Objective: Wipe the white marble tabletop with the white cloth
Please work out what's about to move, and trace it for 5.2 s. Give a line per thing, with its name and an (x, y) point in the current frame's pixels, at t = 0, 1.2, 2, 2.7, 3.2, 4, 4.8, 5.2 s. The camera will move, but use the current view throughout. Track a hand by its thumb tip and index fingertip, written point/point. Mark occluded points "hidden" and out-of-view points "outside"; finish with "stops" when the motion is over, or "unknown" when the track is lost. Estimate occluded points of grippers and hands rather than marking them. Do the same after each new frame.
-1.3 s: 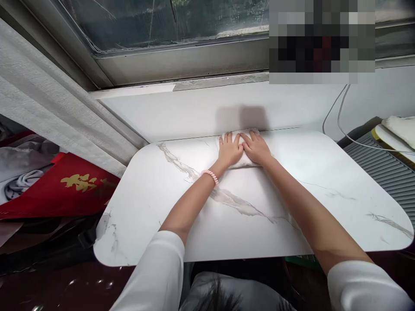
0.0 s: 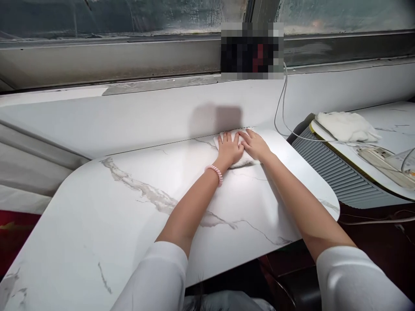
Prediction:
white folded cloth: (239, 150) (303, 211) (260, 145) (272, 229) (238, 181) (224, 179) (202, 194) (193, 157)
left hand: (241, 143)/(237, 134) (309, 209)/(299, 185) (261, 138)/(258, 129) (278, 226)/(271, 198) (240, 175)/(240, 159) (224, 173)/(223, 158) (200, 188)/(201, 171) (190, 150)/(191, 140)
right hand: (243, 141)/(238, 133) (306, 202)/(297, 183) (262, 136)/(259, 128) (278, 220)/(272, 197) (243, 168)/(240, 156) (228, 168)/(225, 155) (204, 186)/(202, 169) (195, 148)/(193, 138)

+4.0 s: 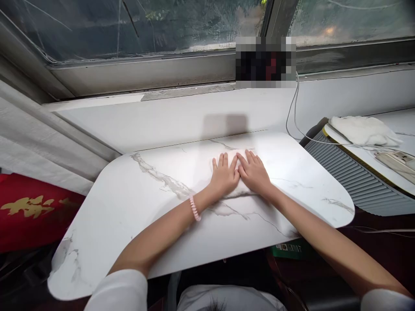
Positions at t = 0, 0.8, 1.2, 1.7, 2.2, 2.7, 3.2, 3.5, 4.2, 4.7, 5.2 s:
white folded cloth: (237, 175) (216, 187) (208, 155) (203, 199) (187, 208) (176, 161) (165, 204) (145, 255) (136, 170) (126, 184) (124, 244)
left hand: (237, 170)/(236, 156) (215, 182)/(216, 167) (206, 149)/(206, 140) (201, 193)/(202, 177) (185, 203)/(186, 185) (172, 154)/(174, 146) (159, 201)/(163, 184) (139, 248)/(146, 221) (133, 162)/(137, 153) (120, 179)/(126, 167) (118, 233)/(124, 212)
right hand: (240, 165)/(237, 154) (218, 180)/(216, 165) (210, 147)/(208, 139) (205, 191)/(204, 175) (190, 200)/(188, 183) (177, 153)/(176, 144) (164, 201)/(165, 182) (144, 249)/(146, 220) (135, 162)/(137, 153) (122, 180)/(126, 166) (118, 237)/(121, 211)

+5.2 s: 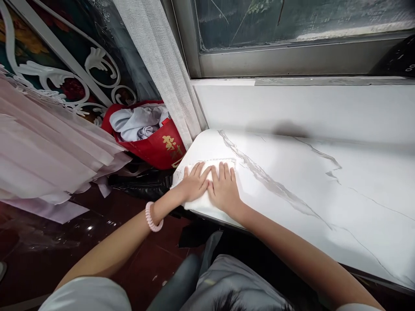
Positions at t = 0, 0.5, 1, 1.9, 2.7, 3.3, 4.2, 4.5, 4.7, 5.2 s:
white folded cloth: (209, 189) (230, 169) (254, 146) (278, 216) (292, 158) (336, 238) (337, 158) (348, 181) (370, 220) (408, 245)
left hand: (207, 180)/(210, 168) (229, 164)/(231, 154) (254, 138)/(256, 132) (280, 207)/(279, 187) (294, 150)/(295, 142) (342, 235)/(340, 209) (346, 150)/(343, 140) (361, 174)/(355, 159) (387, 215)/(378, 192) outside
right hand: (210, 182)/(213, 166) (233, 165)/(234, 154) (260, 139)/(258, 132) (286, 207)/(280, 187) (299, 151)/(297, 142) (343, 234)/(347, 205) (349, 149)/(345, 140) (361, 173)/(357, 160) (385, 212)/(378, 192) outside/(414, 213)

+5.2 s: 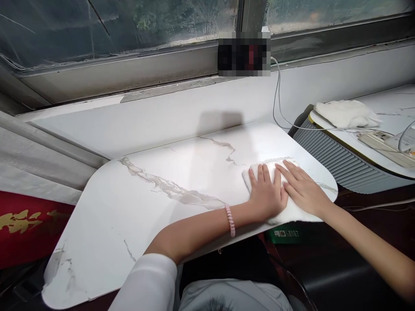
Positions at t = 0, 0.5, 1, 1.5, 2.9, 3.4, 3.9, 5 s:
white folded cloth: (279, 192) (271, 141) (266, 145) (262, 211) (234, 197) (225, 213) (208, 152) (195, 237)
left hand: (283, 188)/(276, 169) (273, 135)/(269, 126) (268, 140)/(264, 131) (268, 208)/(262, 184) (234, 192)/(231, 173) (225, 207)/(222, 187) (206, 146)/(206, 137) (195, 235)/(195, 208)
right hand: (284, 181)/(276, 167) (273, 133)/(269, 125) (269, 138)/(265, 129) (268, 202)/(263, 179) (237, 186)/(231, 170) (227, 200)/(222, 182) (209, 143)/(206, 135) (198, 234)/(192, 206)

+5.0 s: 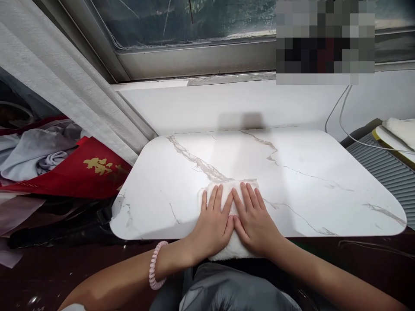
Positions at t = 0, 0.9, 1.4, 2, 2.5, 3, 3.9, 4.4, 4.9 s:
white folded cloth: (231, 219) (210, 147) (193, 209) (177, 181) (171, 147) (159, 164) (187, 169) (210, 147) (228, 207)
left hand: (231, 217)/(233, 194) (206, 141)/(209, 134) (191, 204)/(196, 185) (173, 175)/(177, 163) (169, 139)/(174, 133) (158, 156)/(162, 150) (183, 163)/(187, 153) (209, 141)/(210, 133) (229, 199)/(230, 179)
right hand: (234, 217)/(231, 191) (210, 142)/(211, 132) (193, 207)/(195, 184) (175, 177)/(178, 162) (171, 141)/(174, 132) (156, 166)/(160, 152) (188, 161)/(188, 149) (213, 140)/(212, 132) (232, 199)/(228, 179)

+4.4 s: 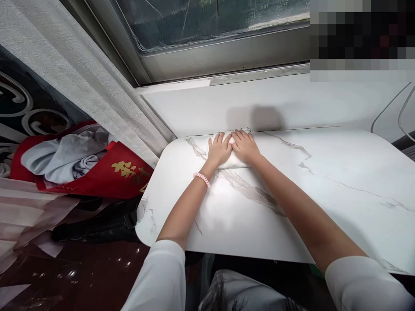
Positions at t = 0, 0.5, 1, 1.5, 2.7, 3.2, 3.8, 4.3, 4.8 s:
white folded cloth: (231, 150) (256, 220) (270, 181) (279, 148) (327, 169) (324, 150) (413, 253) (391, 183) (350, 144)
left hand: (230, 143)/(231, 135) (257, 211)/(257, 189) (272, 173)/(272, 159) (280, 139)/(277, 130) (338, 162)/(334, 147) (333, 144)/(330, 132) outside (401, 177)/(396, 160) (357, 136)/(354, 126)
right hand: (235, 142)/(233, 133) (260, 211)/(254, 188) (275, 171)/(270, 156) (282, 138)/(279, 129) (335, 158)/(330, 145) (335, 141)/(328, 130) outside/(412, 211) (403, 172)/(392, 156) (359, 133)/(352, 124)

